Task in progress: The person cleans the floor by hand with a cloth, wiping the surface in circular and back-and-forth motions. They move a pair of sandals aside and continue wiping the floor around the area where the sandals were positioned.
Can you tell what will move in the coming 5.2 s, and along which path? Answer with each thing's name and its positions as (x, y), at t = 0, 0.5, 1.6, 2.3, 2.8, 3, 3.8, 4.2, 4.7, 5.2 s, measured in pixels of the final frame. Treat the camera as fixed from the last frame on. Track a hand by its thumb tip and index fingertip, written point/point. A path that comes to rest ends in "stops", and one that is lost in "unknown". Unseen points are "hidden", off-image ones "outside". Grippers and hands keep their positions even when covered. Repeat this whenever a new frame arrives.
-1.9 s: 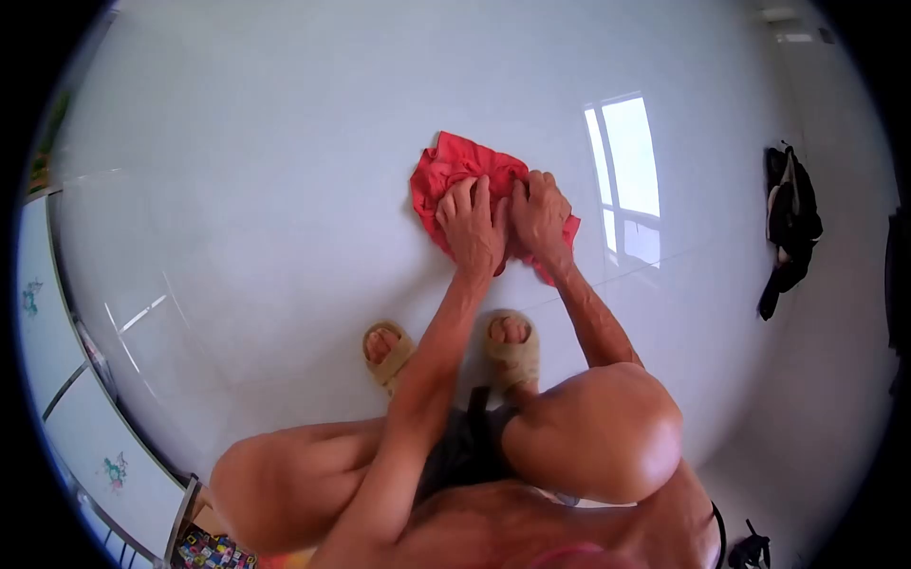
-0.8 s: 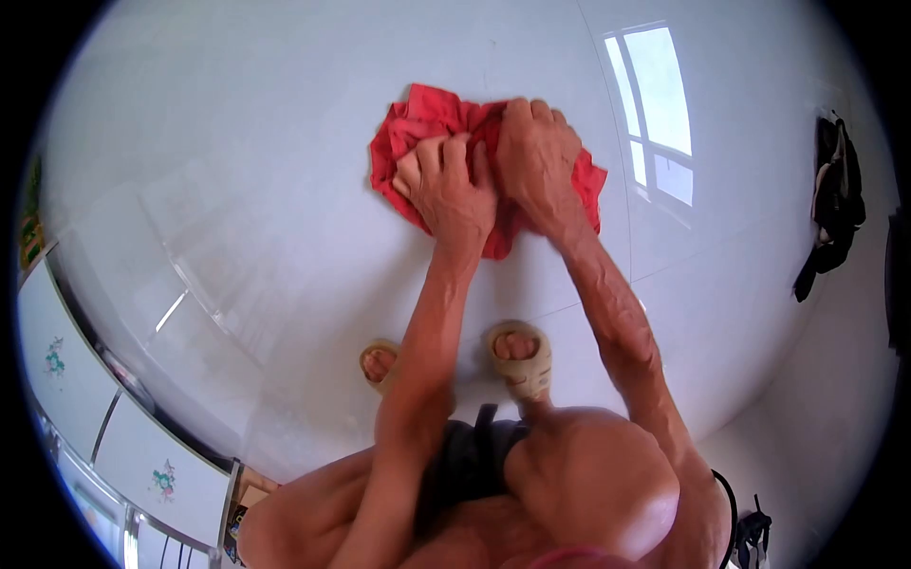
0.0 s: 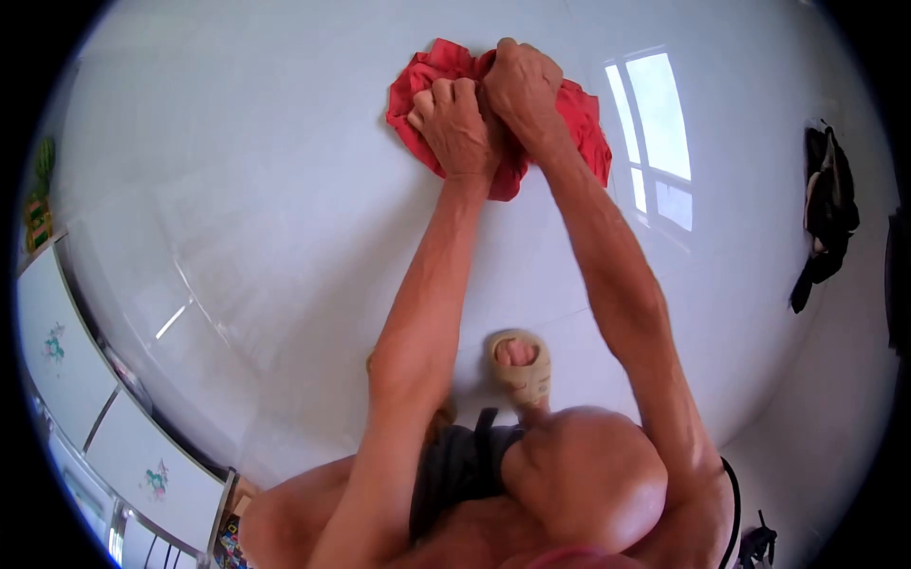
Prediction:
red cloth: (492, 114) (495, 126) (498, 207) (528, 220) (511, 221) (506, 222) (362, 208) (263, 286) (230, 284) (278, 182)
left hand: (481, 102)/(480, 101) (486, 110)/(479, 110) (481, 202)/(481, 194) (433, 257)/(440, 218) (485, 299)/(496, 254) (513, 274)/(528, 228) (376, 245)/(375, 212) (284, 303)/(264, 280) (244, 288)/(221, 272) (307, 189)/(286, 160)
right hand: (500, 62)/(505, 65) (501, 79)/(505, 80) (505, 197)/(511, 196) (525, 199)/(528, 206) (516, 201)/(522, 204) (559, 220)/(552, 189) (396, 204)/(391, 175) (276, 286)/(255, 264) (255, 282)/(222, 266) (324, 179)/(308, 146)

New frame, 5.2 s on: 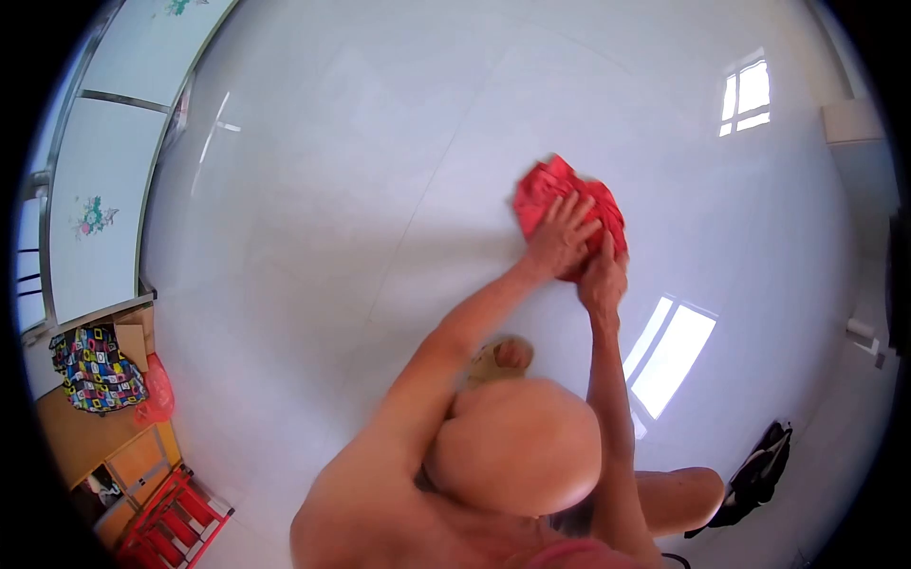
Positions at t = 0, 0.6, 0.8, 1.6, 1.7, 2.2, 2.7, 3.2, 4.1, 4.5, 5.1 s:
red cloth: (569, 216) (496, 227) (434, 260) (543, 194) (571, 216) (508, 239) (422, 273) (424, 265) (602, 226) (488, 180) (489, 162)
left hand: (585, 244)/(597, 220) (511, 256)/(520, 227) (446, 278)/(441, 251) (557, 214)/(568, 188) (579, 240)/(596, 218) (522, 268)/(533, 244) (434, 289)/(425, 262) (445, 280)/(435, 254) (609, 255)/(626, 233) (497, 197)/(504, 167) (507, 177)/(501, 148)
right hand: (597, 252)/(610, 228) (525, 261)/(533, 232) (451, 284)/(459, 252) (575, 217)/(580, 198) (600, 244)/(607, 225) (530, 270)/(546, 248) (442, 293)/(440, 263) (457, 282)/(451, 254) (616, 261)/(633, 245) (504, 201)/(519, 174) (514, 186)/(522, 157)

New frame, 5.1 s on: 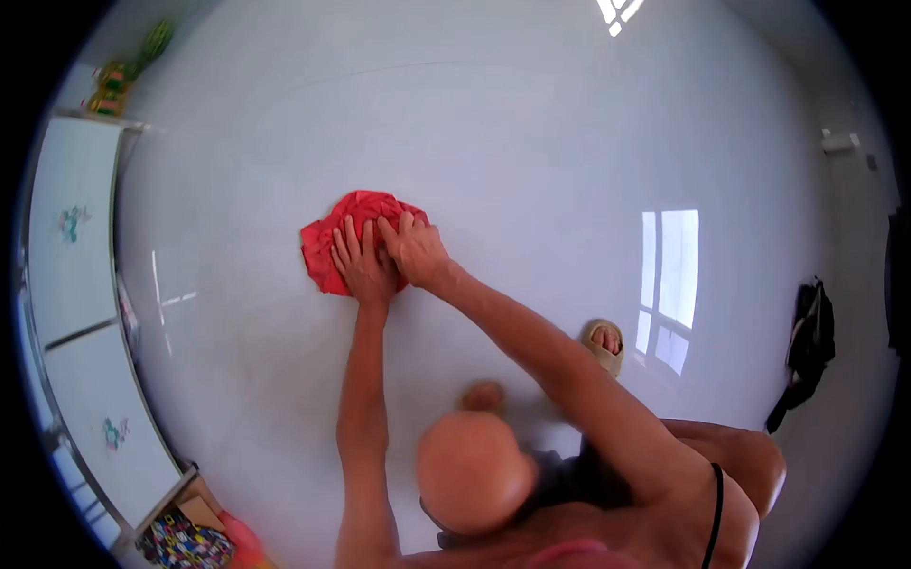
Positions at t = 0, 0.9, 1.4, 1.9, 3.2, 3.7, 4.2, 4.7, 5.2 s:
red cloth: (363, 242) (556, 229) (566, 232) (564, 230) (578, 181) (569, 180) (651, 233) (651, 249) (582, 157)
left hand: (388, 243)/(367, 221) (572, 250)/(581, 219) (556, 250)/(569, 221) (524, 222)/(535, 193) (581, 194)/(584, 167) (580, 192)/(572, 164) (664, 260)/(670, 236) (651, 273)/(668, 254) (573, 166)/(579, 152)
right hand: (396, 248)/(387, 219) (587, 260)/(590, 232) (643, 287)/(647, 257) (570, 262)/(577, 228) (589, 206)/(592, 174) (597, 200)/(588, 167) (656, 274)/(674, 242) (649, 278)/(664, 256) (599, 188)/(594, 157)

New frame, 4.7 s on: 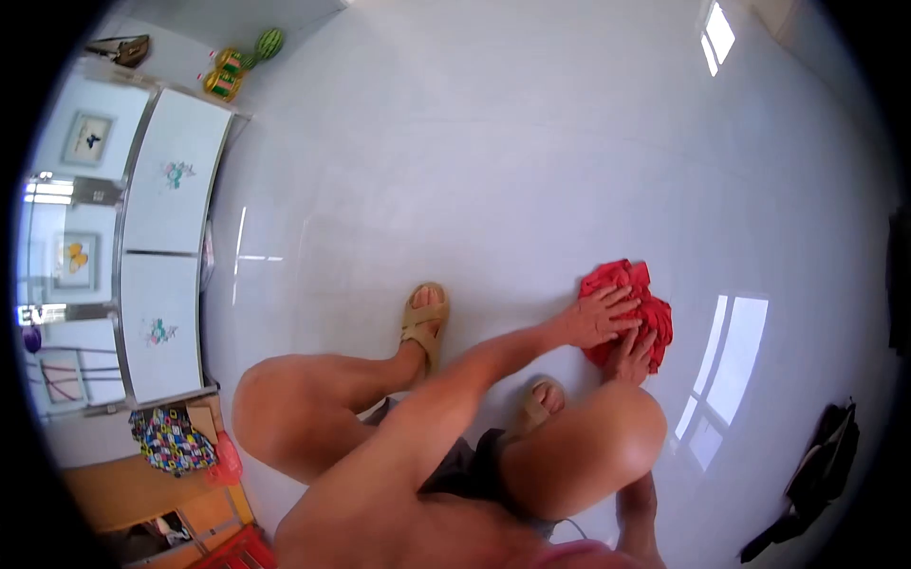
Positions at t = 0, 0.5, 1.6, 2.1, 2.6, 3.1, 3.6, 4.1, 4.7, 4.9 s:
red cloth: (625, 313) (569, 211) (493, 164) (414, 187) (509, 190) (404, 226) (379, 227) (465, 197) (374, 263) (368, 275)
left hand: (616, 337)/(639, 321) (526, 217)/(544, 205) (491, 187)/(494, 159) (425, 206)/(415, 179) (512, 214)/(521, 187) (406, 245)/(402, 218) (389, 239)/(380, 219) (471, 216)/(475, 188) (379, 275)/(367, 256) (375, 288)/(360, 272)
right hand: (622, 343)/(640, 323) (580, 243)/(581, 212) (504, 188)/(507, 163) (433, 202)/(422, 179) (521, 222)/(531, 195) (424, 250)/(419, 223) (402, 245)/(389, 221) (482, 227)/(488, 199) (395, 282)/(383, 259) (387, 293)/(373, 273)

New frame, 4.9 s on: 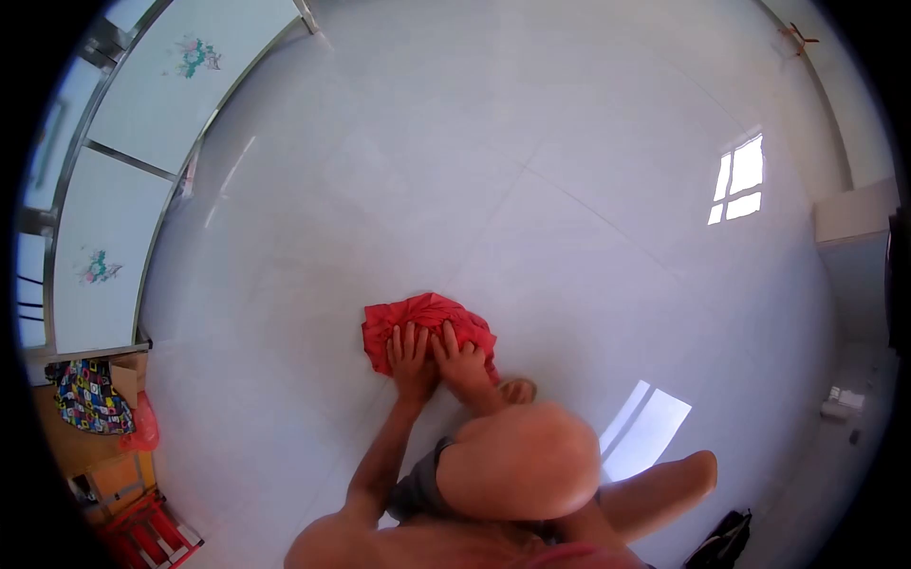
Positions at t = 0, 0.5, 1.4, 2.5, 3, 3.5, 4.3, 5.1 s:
red cloth: (428, 334) (427, 333) (635, 274) (533, 216) (649, 330) (638, 268) (607, 268) (608, 272)
left hand: (433, 353)/(422, 329) (436, 348)/(423, 326) (631, 294)/(647, 274) (526, 229)/(531, 205) (640, 351)/(659, 336) (627, 277)/(644, 261) (598, 285)/(615, 265) (581, 292)/(609, 282)
right hand: (445, 362)/(436, 335) (454, 357)/(441, 334) (632, 308)/(651, 289) (536, 260)/(551, 224) (634, 367)/(656, 355) (634, 292)/(648, 279) (711, 340)/(719, 321) (597, 316)/(622, 288)

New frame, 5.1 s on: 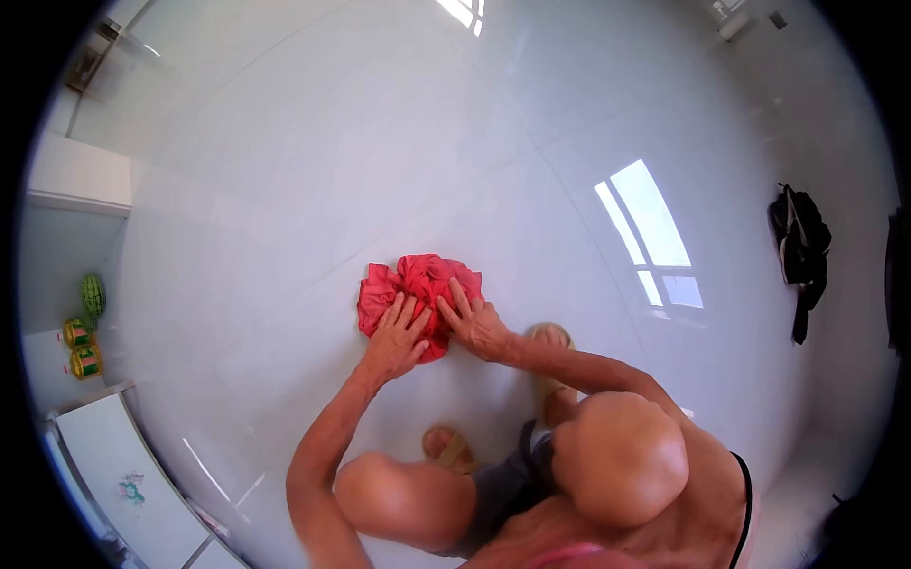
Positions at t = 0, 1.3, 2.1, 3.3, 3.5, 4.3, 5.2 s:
red cloth: (419, 302) (476, 204) (509, 257) (575, 237) (559, 180) (421, 203) (399, 218)
left hand: (424, 343)/(428, 308) (497, 223)/(491, 196) (527, 282)/(520, 252) (588, 262)/(593, 237) (574, 206)/(577, 179) (440, 219)/(427, 194) (412, 243)/(400, 210)
right hand: (457, 330)/(441, 295) (503, 225)/(508, 194) (537, 283)/(537, 253) (593, 266)/(605, 242) (580, 206)/(589, 182) (457, 216)/(444, 189) (434, 235)/(423, 207)

